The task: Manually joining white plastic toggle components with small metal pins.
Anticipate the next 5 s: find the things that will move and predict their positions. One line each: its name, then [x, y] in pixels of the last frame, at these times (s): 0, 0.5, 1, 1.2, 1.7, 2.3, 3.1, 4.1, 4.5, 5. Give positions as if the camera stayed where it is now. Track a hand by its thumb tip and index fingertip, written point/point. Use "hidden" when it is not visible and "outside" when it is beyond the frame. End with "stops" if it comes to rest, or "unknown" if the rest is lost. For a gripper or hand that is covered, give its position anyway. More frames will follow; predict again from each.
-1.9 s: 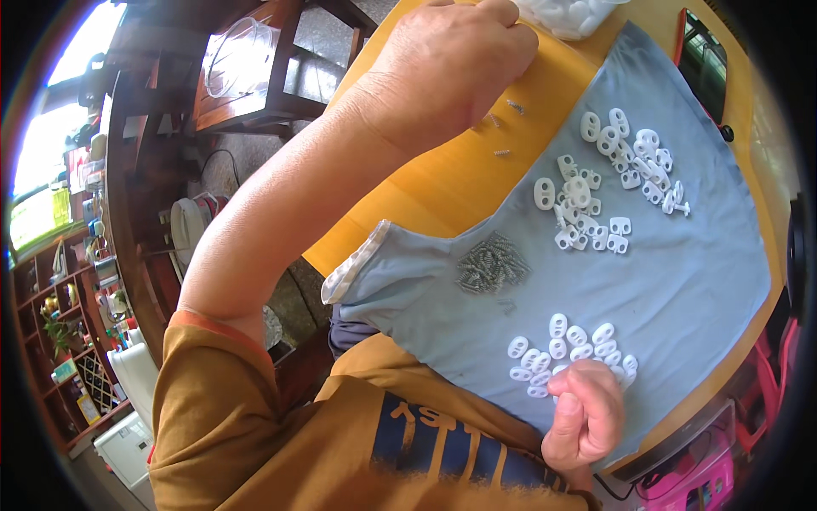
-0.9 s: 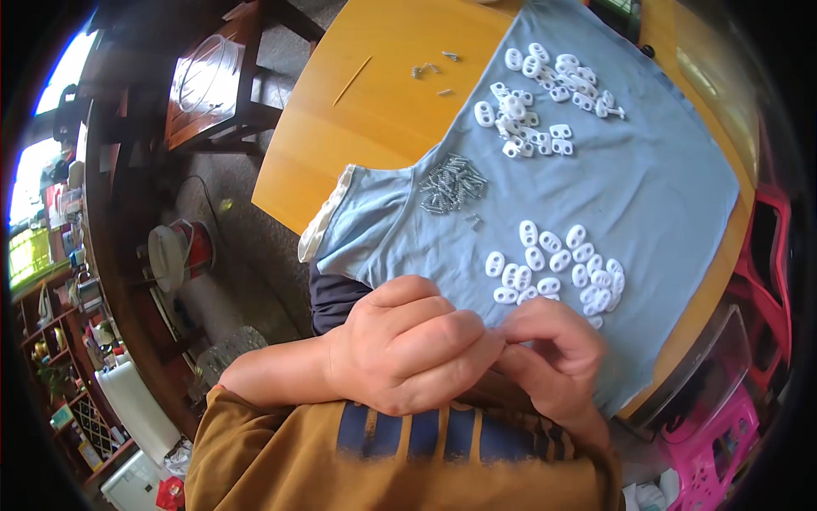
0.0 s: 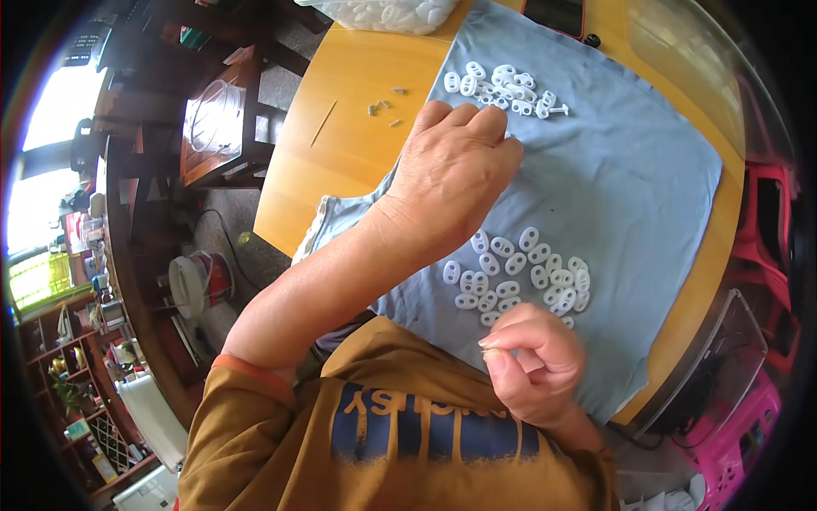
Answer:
small metal spring pin: [486, 349] [540, 322] [522, 317] [524, 319] [520, 318] [515, 314] hidden [499, 306] [467, 294] hidden
white plastic toggle insert: hidden [514, 253] [467, 319] [465, 322] [467, 320] [468, 315] [481, 303] [455, 307] [417, 297] [400, 293]
left hand: [492, 169]/[504, 154] [502, 261]/[496, 240] [455, 326]/[463, 309] [452, 327]/[458, 308] [455, 326]/[460, 307] [458, 323]/[463, 305] [465, 319]/[466, 303] [447, 321]/[445, 301] [413, 308]/[410, 291] [396, 304]/[395, 285]
right hand: [490, 347]/[490, 341] [534, 326]/[532, 316] [507, 326]/[501, 315] [504, 331]/[495, 317] [503, 328]/[496, 314] [497, 323]/[492, 311] [501, 319]/[494, 299] [480, 316]/[478, 301] [501, 256]/[503, 231] [495, 247]/[488, 229]

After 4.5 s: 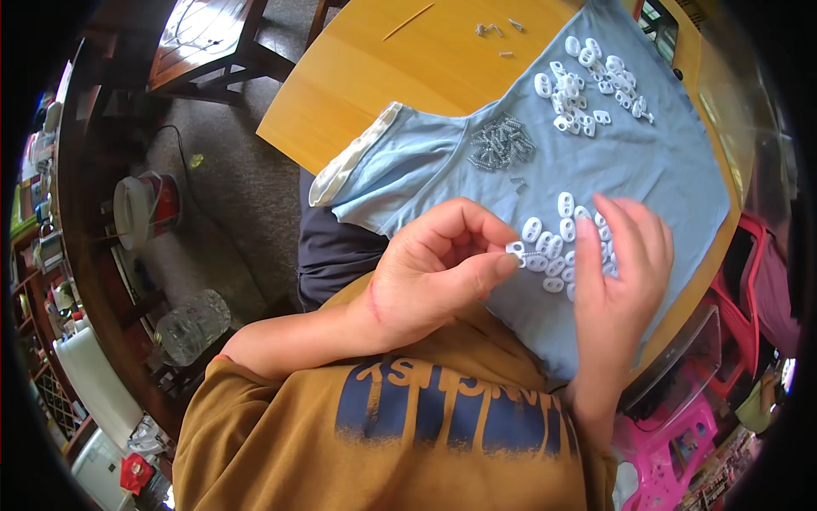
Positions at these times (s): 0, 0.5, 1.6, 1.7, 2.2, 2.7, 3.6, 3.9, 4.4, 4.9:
small metal spring pin: [531, 254] hidden [572, 254] [571, 254] [571, 252] [568, 255] hidden hidden hidden hidden
white plastic toggle insert: [516, 252] [505, 244] [553, 252] [552, 252] [554, 249] [550, 252] [552, 248] [555, 260] [561, 278] [546, 279]
white oval toggle housing: [566, 204] [576, 211] [591, 243] [591, 243] [589, 240] [596, 247] [580, 246] [577, 250] [574, 271] [554, 274]
left hand: [511, 264]/[505, 242] [501, 256]/[493, 233] [551, 265]/[546, 238] [551, 262]/[546, 235] [553, 263]/[547, 235] [546, 266]/[543, 237] [549, 268]/[553, 234] [538, 280]/[562, 217] [539, 299]/[569, 253] [525, 293]/[549, 262]
right hand: [591, 226]/[606, 204] [573, 214]/[578, 195] [594, 260]/[602, 229] [592, 261]/[602, 228] [588, 259]/[598, 230] [598, 260]/[600, 234] [577, 267]/[583, 232] [554, 281]/[575, 229] [562, 293]/[575, 249] [547, 292]/[552, 258]

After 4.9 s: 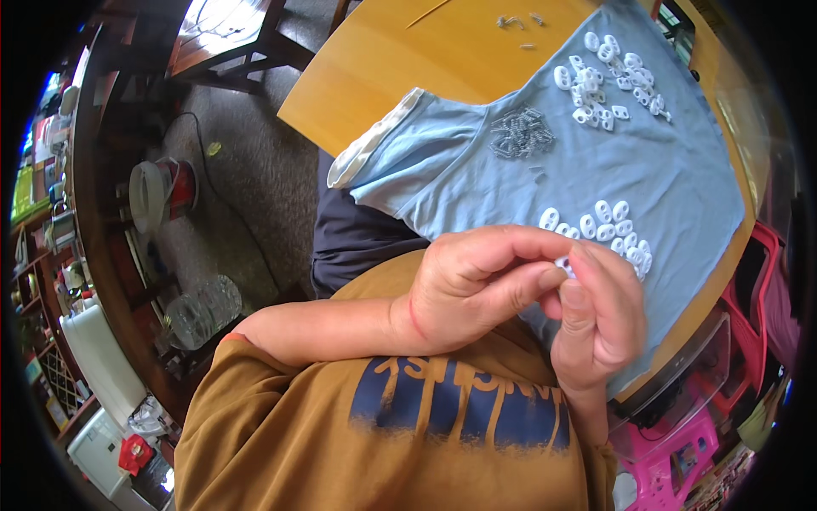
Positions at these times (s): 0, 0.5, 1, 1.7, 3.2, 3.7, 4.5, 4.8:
white plastic toggle insert: [563, 266] [532, 208] hidden hidden hidden hidden hidden hidden
white oval toggle housing: [569, 268] [534, 217] hidden hidden hidden hidden hidden hidden
white plastic toggle insert: hidden hidden hidden [627, 113] [511, 238] stops
small metal spring pin: [527, 46] [527, 46] [527, 46] [527, 46] [527, 46] [527, 46] [527, 46] [538, 81]
left hand: [542, 280]/[566, 250] [524, 207]/[536, 188] unknown
right hand: [564, 279]/[570, 243] [559, 258]/[603, 216] [580, 259]/[597, 239] [572, 271]/[593, 247] [549, 205]/[550, 180] [554, 186]/[560, 177] [550, 52]/[535, 30] [541, 50]/[523, 35]

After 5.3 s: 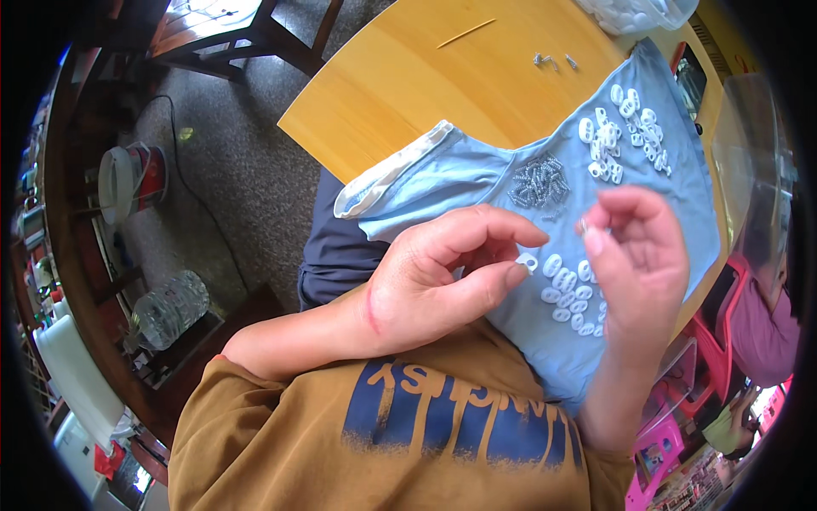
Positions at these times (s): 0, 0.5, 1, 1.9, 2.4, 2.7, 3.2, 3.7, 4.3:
white plastic toggle insert: [526, 263] [551, 300] [547, 291] [544, 291] [543, 291] [546, 293] hidden hidden [539, 292]
small metal spring pin: [581, 227] [555, 298] [561, 301] [551, 301] [549, 299] [548, 298] [544, 298] [546, 296] [549, 302]
left hand: [518, 276]/[535, 244] [537, 301]/[544, 284] [533, 294]/[552, 266] [531, 298]/[540, 276] [527, 295]/[538, 275] [523, 299]/[536, 282] [523, 300]/[535, 291] [511, 303]/[531, 292] [519, 307]/[534, 263]
right hand: [593, 229]/[604, 191] [562, 303]/[581, 255] [569, 306]/[589, 263] [555, 310]/[579, 267] [553, 305]/[577, 270] [555, 300]/[574, 284] [550, 302]/[568, 293] [549, 297]/[572, 288] [549, 304]/[573, 297]

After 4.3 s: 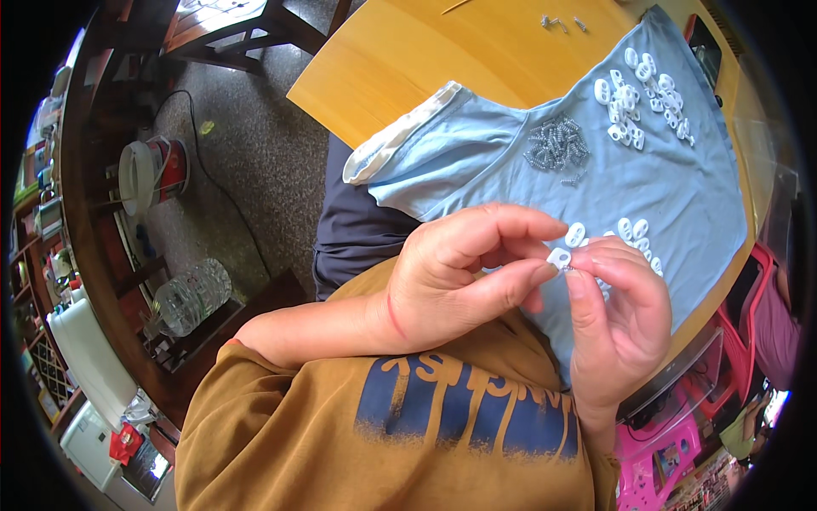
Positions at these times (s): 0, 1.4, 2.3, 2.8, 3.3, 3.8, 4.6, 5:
white plastic toggle insert: [558, 259] [546, 244] [575, 255] [582, 255] [588, 264] [583, 269] [586, 276] [586, 279]
small metal spring pin: [569, 270] [560, 256] [589, 261] hidden hidden hidden hidden hidden
white oval toggle housing: [576, 234] [589, 249] [608, 264] [598, 258] [603, 264] [604, 268] [601, 272] [601, 280]
left hand: [536, 276]/[552, 226] [530, 250]/[541, 220] [566, 260]/[575, 234] [564, 266]/[578, 238] [566, 287]/[590, 226] [566, 287]/[589, 235] [567, 288]/[596, 240] [558, 303]/[588, 254]
right hand: [570, 273]/[595, 262] [581, 260]/[597, 251] [613, 272]/[617, 238] [598, 266]/[610, 235] [587, 284]/[614, 228] [594, 285]/[611, 232] [587, 294]/[607, 227] [583, 298]/[601, 233]

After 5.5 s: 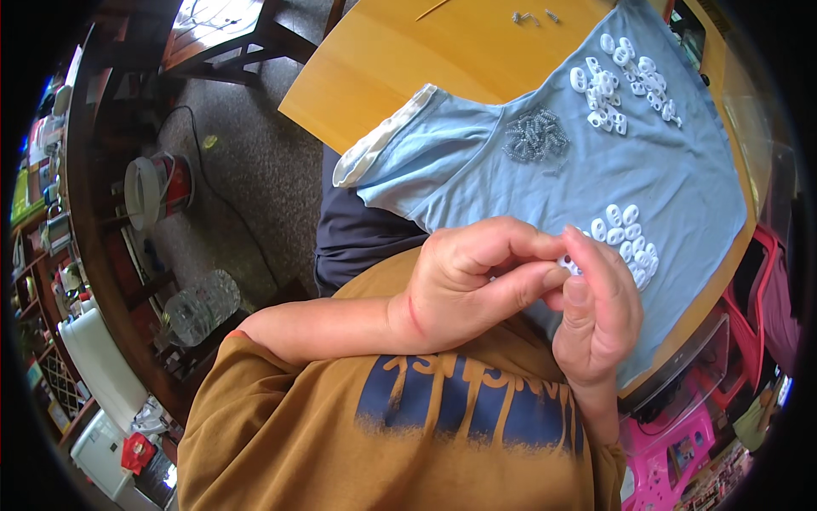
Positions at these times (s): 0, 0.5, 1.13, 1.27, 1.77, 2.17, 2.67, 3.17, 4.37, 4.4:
left hand: [548, 277]/[559, 255] [553, 271]/[567, 236] unknown
right hand: [569, 273]/[573, 229] [572, 268]/[587, 214] [576, 257]/[599, 224] [574, 255]/[597, 226] [570, 269]/[598, 235] [565, 268]/[595, 238] [588, 299]/[607, 276] [487, 378]/[492, 358] [588, 214]/[588, 173] [589, 213]/[589, 175]

